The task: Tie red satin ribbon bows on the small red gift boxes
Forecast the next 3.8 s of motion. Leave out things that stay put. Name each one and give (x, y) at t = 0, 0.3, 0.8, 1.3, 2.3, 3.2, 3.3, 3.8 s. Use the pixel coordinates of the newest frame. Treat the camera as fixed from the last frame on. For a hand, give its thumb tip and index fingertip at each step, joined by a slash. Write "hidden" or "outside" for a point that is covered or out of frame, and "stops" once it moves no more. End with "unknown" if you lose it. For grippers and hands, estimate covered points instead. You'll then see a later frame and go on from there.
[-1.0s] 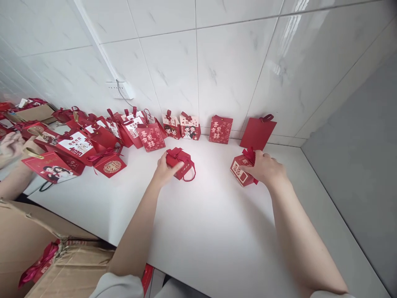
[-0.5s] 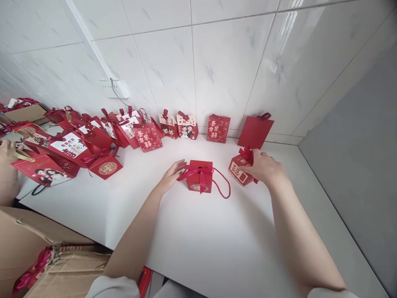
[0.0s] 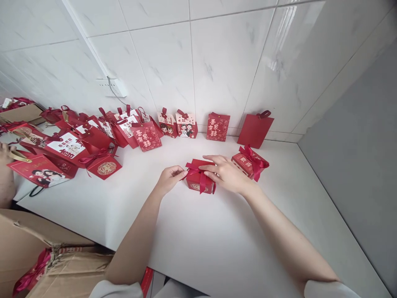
red gift box with cord handles and round gold emblem: (201, 176) (200, 176) (200, 176) (201, 177) (196, 164) (198, 174) (199, 174) (204, 177)
left hand: (188, 171)/(185, 176) (189, 176)/(185, 184) (185, 179)/(185, 186) (194, 192)/(195, 166) (185, 163)/(200, 166) (187, 188)/(190, 164) (183, 185)/(188, 169) (190, 179)/(190, 176)
right hand: (209, 171)/(202, 168) (205, 182)/(200, 170) (202, 185)/(193, 172) (214, 191)/(209, 155) (210, 165)/(201, 158) (212, 163)/(211, 164) (213, 162)/(212, 165) (217, 159)/(217, 162)

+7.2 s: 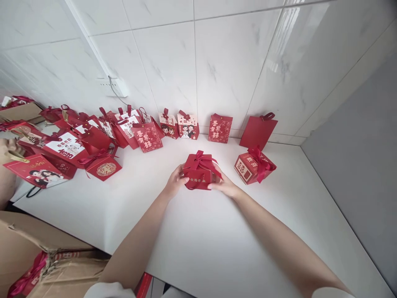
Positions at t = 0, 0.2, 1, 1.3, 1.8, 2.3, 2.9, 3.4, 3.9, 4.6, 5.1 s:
red gift box with cord handles and round gold emblem: (199, 171) (205, 163) (202, 160) (190, 162) (196, 164) (196, 163) (197, 163) (195, 169) (179, 163) (178, 164) (196, 173)
left hand: (189, 176)/(190, 168) (184, 171)/(183, 162) (204, 183)/(199, 164) (191, 174)/(188, 162) (193, 178)/(191, 163) (192, 175)/(190, 163) (184, 176)/(187, 166) (194, 177)/(186, 170) (167, 163)/(176, 163) (181, 176)/(170, 172) (183, 171)/(188, 167)
right hand: (208, 185)/(205, 161) (203, 179)/(218, 155) unknown

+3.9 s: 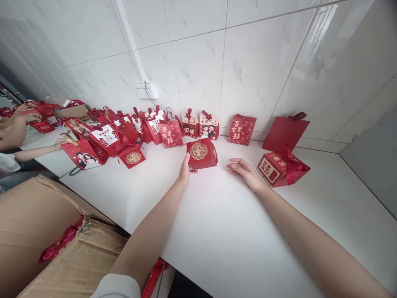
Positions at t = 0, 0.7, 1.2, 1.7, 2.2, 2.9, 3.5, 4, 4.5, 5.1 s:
red gift box with cord handles and round gold emblem: (202, 154) (202, 152) (219, 164) (210, 153) (193, 147) (204, 177) (204, 177) (233, 149) (289, 134) (284, 152)
left hand: (190, 153)/(197, 157) (202, 167)/(192, 162) (204, 162)/(209, 160) (204, 158)/(206, 156) (181, 154)/(199, 154) (188, 167)/(187, 150) (192, 193)/(188, 159) (207, 179)/(215, 168) (212, 176)/(218, 171) (212, 172)/(217, 169)
right hand: (234, 165)/(231, 161) (238, 162)/(230, 159) (228, 171)/(220, 164) (233, 164)/(225, 158) (230, 165)/(223, 169) (235, 164)/(230, 167) (224, 186)/(225, 158) (241, 168)/(247, 131) (303, 153)/(287, 119) (303, 171)/(273, 139)

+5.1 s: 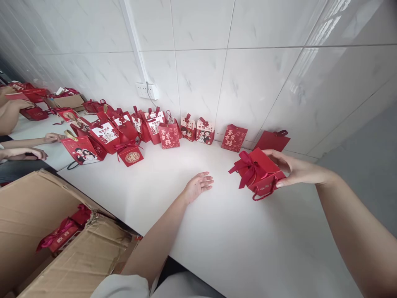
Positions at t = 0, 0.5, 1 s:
red gift box with cord handles and round gold emblem: (260, 171) (202, 198) (191, 205)
left hand: (205, 177)/(210, 174) (209, 211)/(205, 172) (199, 215)/(201, 183)
right hand: (274, 184)/(256, 156) (217, 216)/(209, 180) (225, 193)/(216, 184)

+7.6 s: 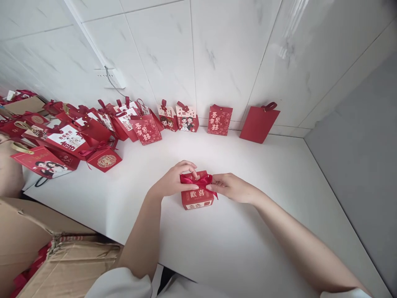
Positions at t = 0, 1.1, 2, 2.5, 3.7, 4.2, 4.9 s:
red gift box with bow and cream label: (197, 190) (207, 178) (209, 176) (209, 176) (208, 180) stops
left hand: (198, 187)/(197, 179) (193, 171)/(190, 173) (192, 173)/(190, 179) (186, 168)/(187, 173) (198, 166)/(196, 166) (200, 171)/(197, 173) (198, 168)/(196, 171)
right hand: (209, 186)/(216, 193) (209, 169)/(204, 166) (211, 168)/(212, 170) (212, 167)/(212, 169) (220, 167)/(219, 169) (218, 168)/(219, 173) (219, 170)/(221, 170)

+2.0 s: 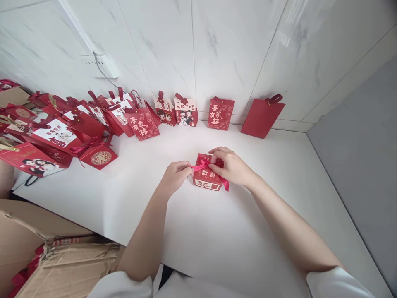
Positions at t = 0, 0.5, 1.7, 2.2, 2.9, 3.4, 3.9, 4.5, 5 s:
left hand: (192, 171)/(190, 177) (186, 166)/(187, 170) (198, 164)/(197, 163) (201, 169)/(198, 170) (199, 165)/(197, 169) (202, 172)/(202, 172) (197, 162)/(193, 168) (199, 163)/(193, 169) (197, 163)/(187, 173)
right hand: (213, 165)/(213, 167) (214, 164)/(213, 167) (223, 164)/(221, 166) (220, 166)/(220, 171) (222, 168)/(223, 168) (220, 165)/(225, 170) (219, 157)/(232, 178) (219, 164)/(227, 175) (219, 167)/(229, 175)

